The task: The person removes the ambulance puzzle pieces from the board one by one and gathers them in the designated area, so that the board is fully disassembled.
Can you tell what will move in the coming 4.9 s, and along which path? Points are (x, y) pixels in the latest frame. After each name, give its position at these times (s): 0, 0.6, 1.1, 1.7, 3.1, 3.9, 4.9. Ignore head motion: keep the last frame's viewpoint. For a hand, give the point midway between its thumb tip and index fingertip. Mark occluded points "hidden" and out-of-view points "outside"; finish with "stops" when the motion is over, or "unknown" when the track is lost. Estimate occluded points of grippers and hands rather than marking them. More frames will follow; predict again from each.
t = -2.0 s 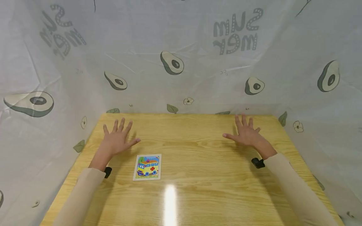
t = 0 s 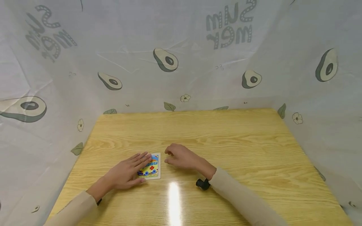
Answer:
blue puzzle piece with orange stripe: (155, 158) (155, 158) (155, 158) (155, 158) (156, 159) (178, 143) (214, 142)
right hand: (168, 157) (158, 160) (157, 163) (157, 164) (159, 158) (182, 141) (219, 139)

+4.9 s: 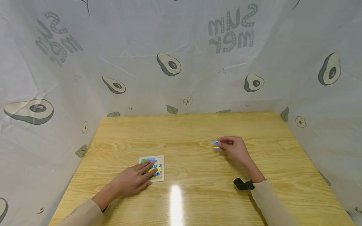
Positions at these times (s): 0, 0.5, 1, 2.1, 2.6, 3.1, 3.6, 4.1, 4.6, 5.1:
blue puzzle piece with orange stripe: (216, 146) (232, 147) (236, 150) stops
right hand: (221, 142) (237, 143) (241, 146) (242, 149) (242, 149) (241, 146) (219, 135) (191, 142) (168, 153) (160, 161)

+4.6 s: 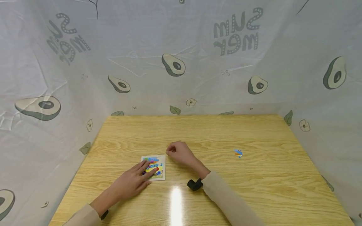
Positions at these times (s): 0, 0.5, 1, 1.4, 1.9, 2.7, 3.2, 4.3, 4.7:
blue puzzle piece with pink spot: (153, 160) (153, 160) (153, 160) (153, 160) (153, 160) (153, 161) (153, 161) (160, 153) (168, 149)
right hand: (170, 153) (162, 160) (160, 162) (160, 161) (160, 162) (160, 162) (160, 162) (166, 151) (175, 149)

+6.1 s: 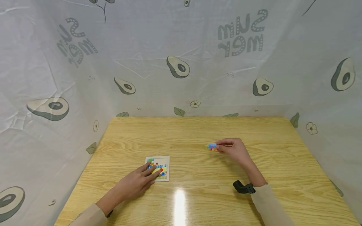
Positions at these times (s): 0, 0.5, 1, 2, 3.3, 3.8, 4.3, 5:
blue puzzle piece with pink spot: (213, 147) (223, 149) (226, 152) (227, 154) stops
right hand: (219, 145) (229, 147) (233, 150) (234, 152) (236, 155) (236, 151) (225, 137) (182, 147)

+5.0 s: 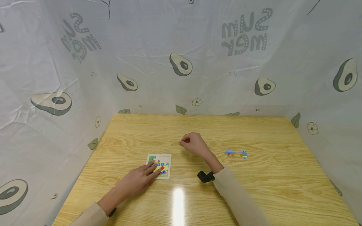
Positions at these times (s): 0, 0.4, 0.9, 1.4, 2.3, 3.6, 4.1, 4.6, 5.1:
green and blue puzzle piece: (152, 158) (152, 158) (152, 158) (152, 158) (152, 158) (158, 153) (169, 148) (187, 148) (200, 148)
right hand: (183, 144) (169, 154) (160, 161) (160, 162) (159, 161) (163, 150) (173, 146) (192, 146) (205, 145)

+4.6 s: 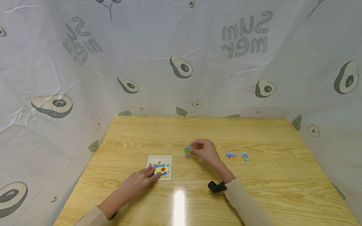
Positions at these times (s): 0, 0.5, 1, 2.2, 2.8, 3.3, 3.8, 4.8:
green and blue puzzle piece: (188, 151) (200, 150) (211, 150) (214, 153) stops
right hand: (192, 149) (205, 147) (217, 148) (220, 153) (221, 154) (220, 151) (207, 145) (169, 166)

